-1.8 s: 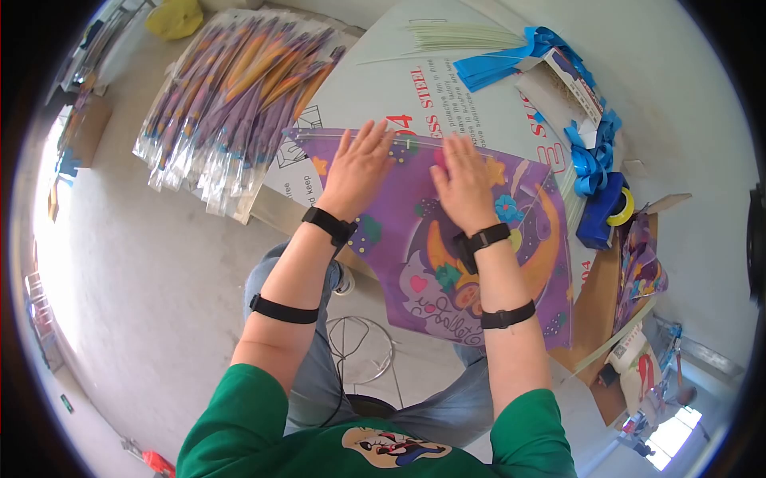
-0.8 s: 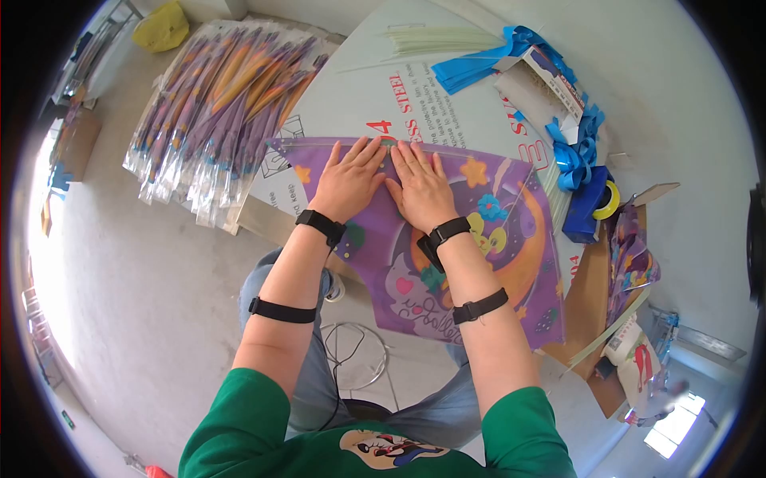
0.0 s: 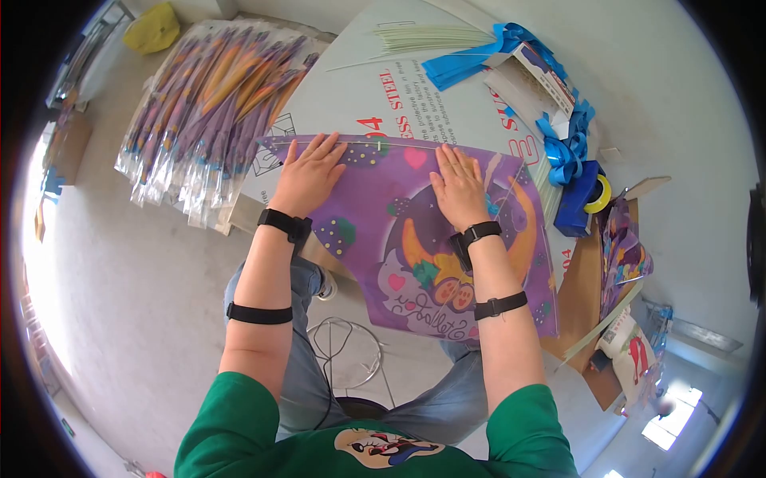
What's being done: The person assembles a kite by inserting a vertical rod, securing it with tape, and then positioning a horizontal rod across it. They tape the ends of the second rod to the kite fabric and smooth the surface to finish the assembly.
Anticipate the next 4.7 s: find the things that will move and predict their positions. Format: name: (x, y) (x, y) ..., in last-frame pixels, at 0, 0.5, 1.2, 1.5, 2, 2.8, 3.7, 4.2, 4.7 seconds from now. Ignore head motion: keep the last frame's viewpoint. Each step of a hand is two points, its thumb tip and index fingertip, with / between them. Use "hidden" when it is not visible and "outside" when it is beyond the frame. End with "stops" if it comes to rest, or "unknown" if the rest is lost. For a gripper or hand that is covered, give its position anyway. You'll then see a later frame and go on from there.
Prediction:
left hand: (339, 168)/(341, 145) (305, 165)/(307, 146) (296, 164)/(280, 138) (299, 166)/(283, 139) (322, 189)/(292, 152) (362, 257)/(332, 219) (355, 246)/(332, 213) unknown
right hand: (434, 174)/(442, 149) (455, 176)/(465, 153) (455, 175)/(468, 153) (455, 171)/(467, 152) (518, 304)/(537, 282) (515, 328)/(526, 320) stops

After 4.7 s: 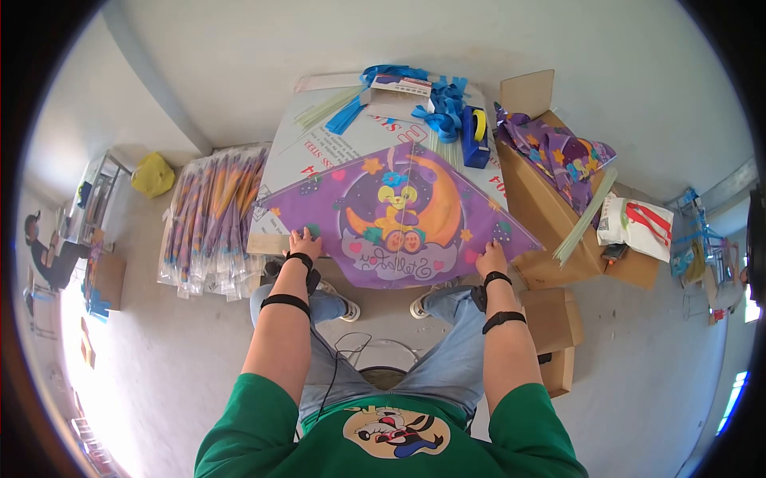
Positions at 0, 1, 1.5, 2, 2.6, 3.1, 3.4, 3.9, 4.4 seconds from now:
small piece of clear tape: hidden hidden hidden hidden (484, 142) (486, 149) (486, 153) (451, 160) (324, 169)
left hand: (320, 239)/(305, 228) (320, 239)/(305, 228) (317, 238)/(303, 227) (306, 211)/(297, 224) (301, 185)/(301, 186) (302, 186)/(301, 186) (303, 186)/(303, 184) (308, 190)/(310, 183) (316, 192)/(310, 179)
right hand: (481, 255)/(490, 242) (481, 256)/(490, 242) (484, 253)/(489, 244) (501, 188)/(502, 190) (483, 143)/(483, 147) (489, 149)/(490, 150) (485, 155)/(486, 157) (454, 160)/(454, 161) (327, 168)/(327, 168)

